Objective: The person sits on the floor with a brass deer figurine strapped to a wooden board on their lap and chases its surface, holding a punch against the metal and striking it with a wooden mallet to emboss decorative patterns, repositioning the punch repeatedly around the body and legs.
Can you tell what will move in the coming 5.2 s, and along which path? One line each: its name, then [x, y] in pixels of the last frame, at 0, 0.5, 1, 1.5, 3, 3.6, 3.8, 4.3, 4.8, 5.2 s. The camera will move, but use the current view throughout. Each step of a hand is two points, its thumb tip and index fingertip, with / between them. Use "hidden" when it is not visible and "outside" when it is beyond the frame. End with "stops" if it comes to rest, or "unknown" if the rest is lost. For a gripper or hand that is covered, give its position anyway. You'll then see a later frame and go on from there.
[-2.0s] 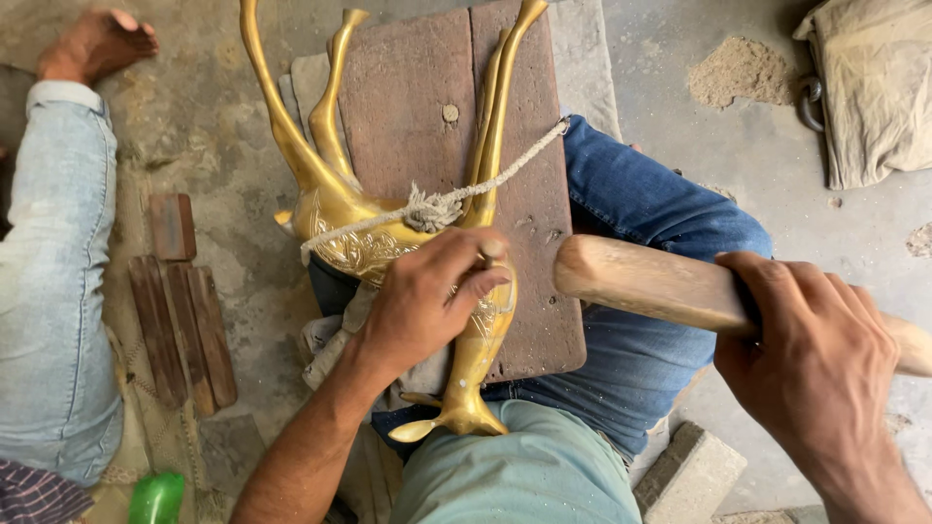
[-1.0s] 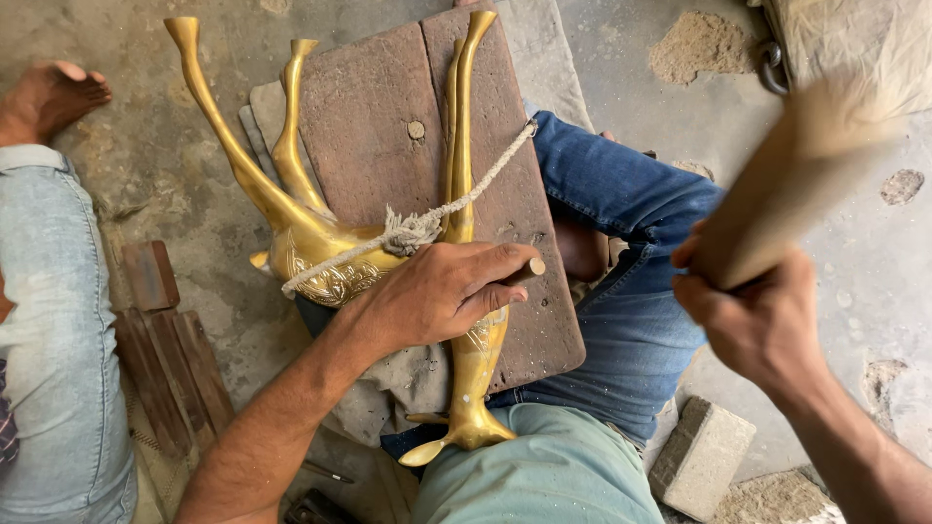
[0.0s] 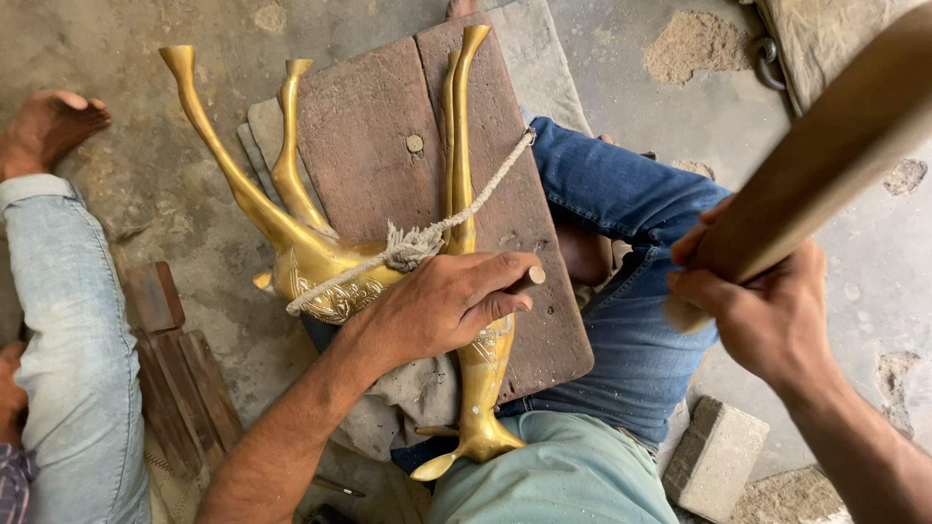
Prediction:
wooden mallet: [801, 182] [680, 276] [678, 258] [654, 285] [610, 257] [575, 258] [612, 264] [613, 277] [590, 293] [617, 318]
metal punch: [523, 281] [517, 285] [439, 309] hidden hidden hidden hidden hidden hidden hidden
left hand: [529, 307]/[534, 266] [525, 307]/[532, 270] [469, 306]/[450, 291] [466, 311]/[452, 290] [469, 309]/[455, 287] [466, 313]/[452, 293] [469, 308]/[456, 292] [472, 313]/[455, 292] [471, 319]/[457, 300] [475, 328]/[465, 307]
right hand: [694, 273]/[694, 226] [696, 284]/[700, 243] [696, 324]/[715, 232] [642, 289]/[610, 225] [637, 255]/[562, 203] [628, 280]/[598, 183] [652, 262]/[572, 220] [659, 285]/[579, 231] [647, 311]/[602, 215] [685, 358]/[600, 265]

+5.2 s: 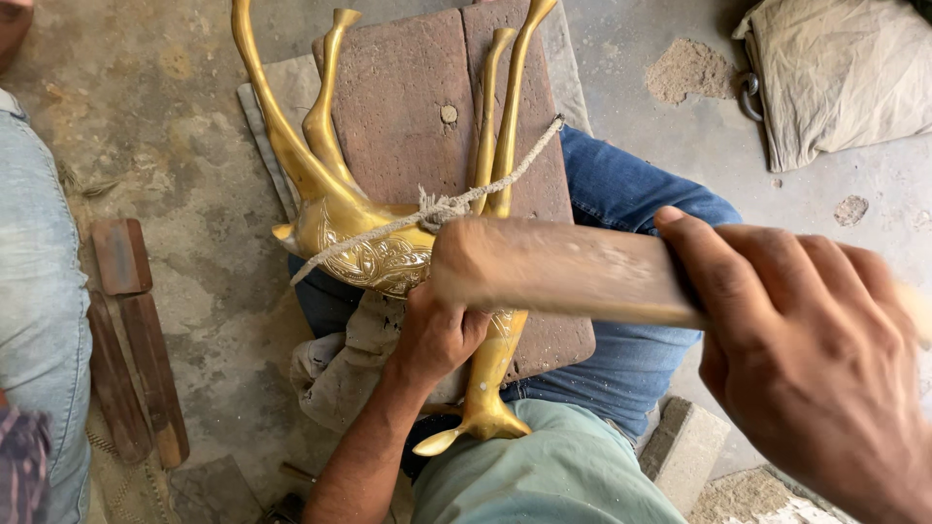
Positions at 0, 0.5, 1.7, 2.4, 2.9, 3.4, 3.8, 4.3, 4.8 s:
wooden mallet: [670, 279] [700, 284] [685, 216] [684, 205] [696, 203] [688, 236] [694, 247] [801, 199] [731, 190]
metal punch: hidden hidden hidden [498, 268] [499, 265] [462, 272] [429, 278] [385, 286] [480, 255]
left hand: [497, 300]/[492, 277] [500, 281]/[489, 243] [510, 282]/[498, 254] [512, 282]/[504, 251] [511, 280]/[502, 257] [507, 280]/[500, 246] [513, 282]/[510, 256] [409, 288]/[387, 269] [505, 273]/[482, 242]
right hand: [728, 320]/[665, 225] [743, 307]/[698, 211] [696, 221]/[696, 165] [709, 214]/[710, 164] [687, 219]/[703, 173] [725, 254]/[723, 196] [729, 253]/[711, 192] [734, 269]/[763, 279] [674, 284]/[698, 247]

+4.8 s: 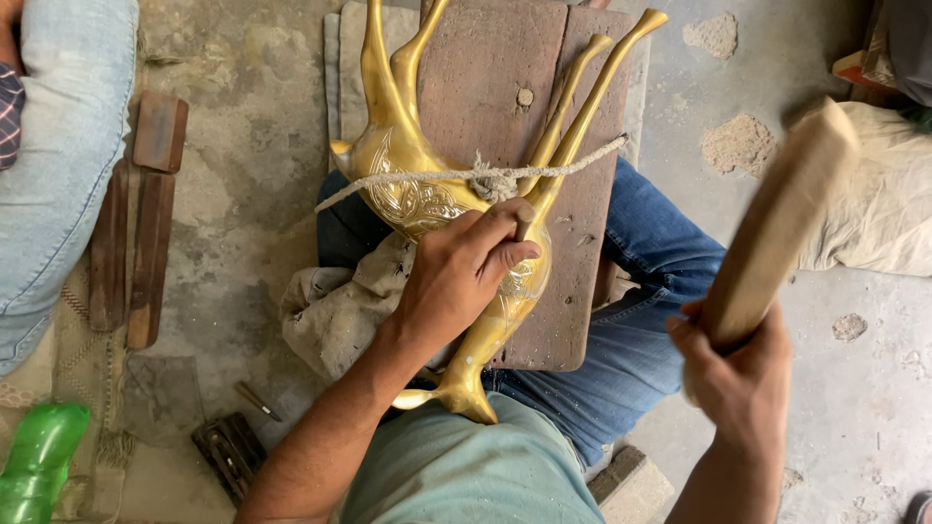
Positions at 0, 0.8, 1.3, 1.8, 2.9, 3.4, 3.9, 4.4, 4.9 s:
wooden mallet: [765, 247] [637, 200] [737, 133] [798, 145] [765, 133] [820, 172] [720, 249] [749, 252] [716, 266]
metal punch: [520, 227] [533, 235] [549, 227] [556, 229] [561, 230] [540, 222] [539, 230] stops
left hand: [536, 251]/[526, 215] [534, 257]/[540, 218] [531, 248]/[551, 213] [528, 251]/[552, 219] [535, 252]/[558, 217] [539, 248]/[548, 199] [535, 251]/[550, 206] [539, 251]/[552, 207] [538, 253]/[557, 201]
right hand: [683, 318]/[716, 292] [679, 215]/[702, 186] [652, 217]/[667, 200] [657, 209]/[673, 195] [653, 237]/[671, 214] [718, 264]/[784, 201] [752, 271]/[778, 207] [736, 285]/[788, 224] [747, 295]/[775, 217]

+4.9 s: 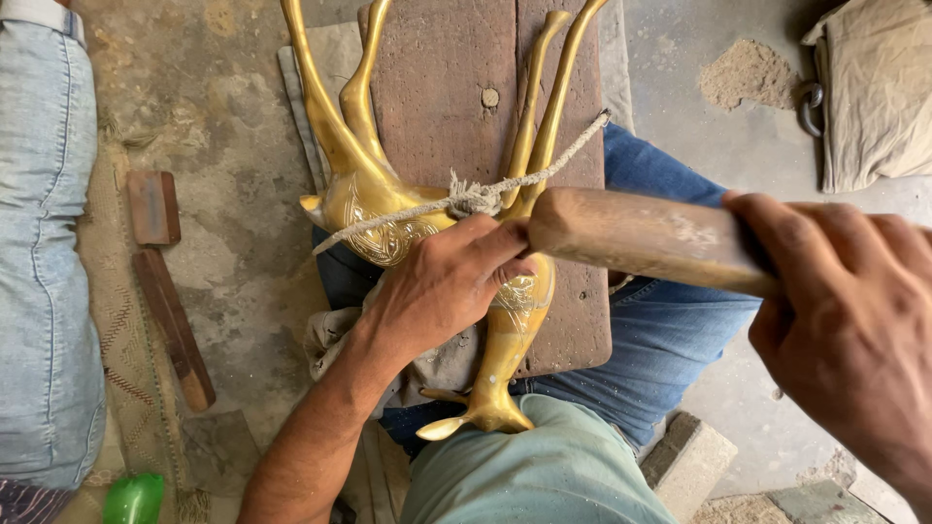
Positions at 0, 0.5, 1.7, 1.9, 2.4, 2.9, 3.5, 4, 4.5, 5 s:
wooden mallet: [728, 250] [767, 223] [726, 286] [726, 299] [864, 214] [738, 225] [726, 261] [725, 318] [774, 331] [758, 295]
metal punch: [526, 249] [535, 246] [530, 251] [531, 246] [532, 245] [540, 245] [546, 245] [410, 306] [490, 312] [504, 308]
left hand: [532, 272]/[539, 215] [530, 270]/[544, 216] [528, 271]/[550, 228] [531, 262]/[544, 222] [529, 266]/[536, 226] [528, 267]/[543, 228] [529, 262]/[556, 229] [443, 311]/[429, 293] [515, 316]/[498, 292] [518, 317]/[504, 299]
right hand: [769, 276]/[785, 189] [731, 270]/[766, 198] [765, 316]/[776, 229] [766, 324]/[759, 249] [737, 268]/[766, 231] [727, 235]/[753, 195] [740, 263]/[750, 217] [691, 353]/[723, 324] [721, 364]/[750, 344] [760, 293]/[793, 280]

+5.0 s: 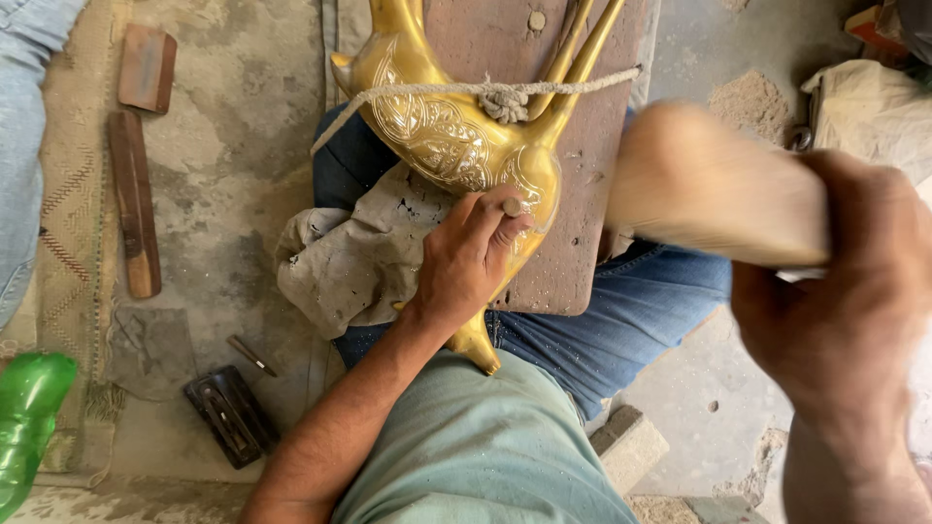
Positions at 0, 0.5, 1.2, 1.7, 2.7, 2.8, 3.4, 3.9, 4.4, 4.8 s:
wooden mallet: [765, 204] [679, 215] [686, 209] [674, 216] [669, 223] [672, 216] [697, 194] [688, 165] [651, 178] [644, 201]
metal punch: [511, 210] hidden hidden hidden hidden hidden [462, 193] [488, 205] hidden hidden
left hand: [522, 223]/[514, 199] [521, 223]/[513, 200] [513, 223]/[504, 199] [512, 227]/[501, 205] [511, 232]/[500, 205] [512, 236]/[499, 208] [497, 201]/[486, 189] [511, 212]/[502, 198] [503, 223]/[493, 205] [499, 227]/[494, 206]
right hand: [765, 208]/[803, 182] [747, 221]/[748, 171] [742, 220]/[732, 193] [727, 215]/[723, 167] [705, 214]/[710, 182] [718, 223]/[717, 186] [741, 212]/[739, 151] [733, 198]/[742, 122] [685, 178]/[682, 124] [681, 189]/[693, 141]

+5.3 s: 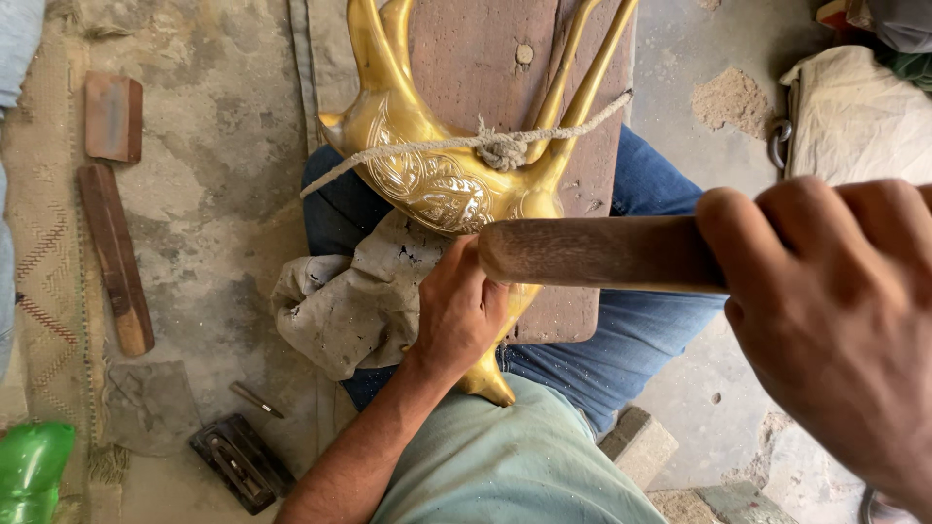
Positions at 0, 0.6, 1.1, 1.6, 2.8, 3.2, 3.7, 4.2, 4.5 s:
wooden mallet: [684, 252] [680, 248] [668, 222] [709, 237] [747, 146] [694, 187] [711, 194] [730, 185] [822, 157]
metal punch: hidden hidden hidden [468, 251] [504, 230] [511, 231] [520, 233] [529, 236] [534, 234]
left hand: [502, 272]/[498, 253] [499, 265]/[496, 243] [507, 259]/[503, 236] [498, 257]/[485, 245] [522, 242]/[512, 223] [527, 247]/[518, 220] [529, 252]/[525, 222] stops
right hand: [713, 248]/[715, 215] [739, 259]/[723, 217] [725, 246]/[713, 183] [777, 267]/[766, 195] [745, 191]/[711, 143] [760, 208]/[729, 135] [767, 207]/[738, 165] [733, 196]/[741, 149] [721, 215]/[734, 193]

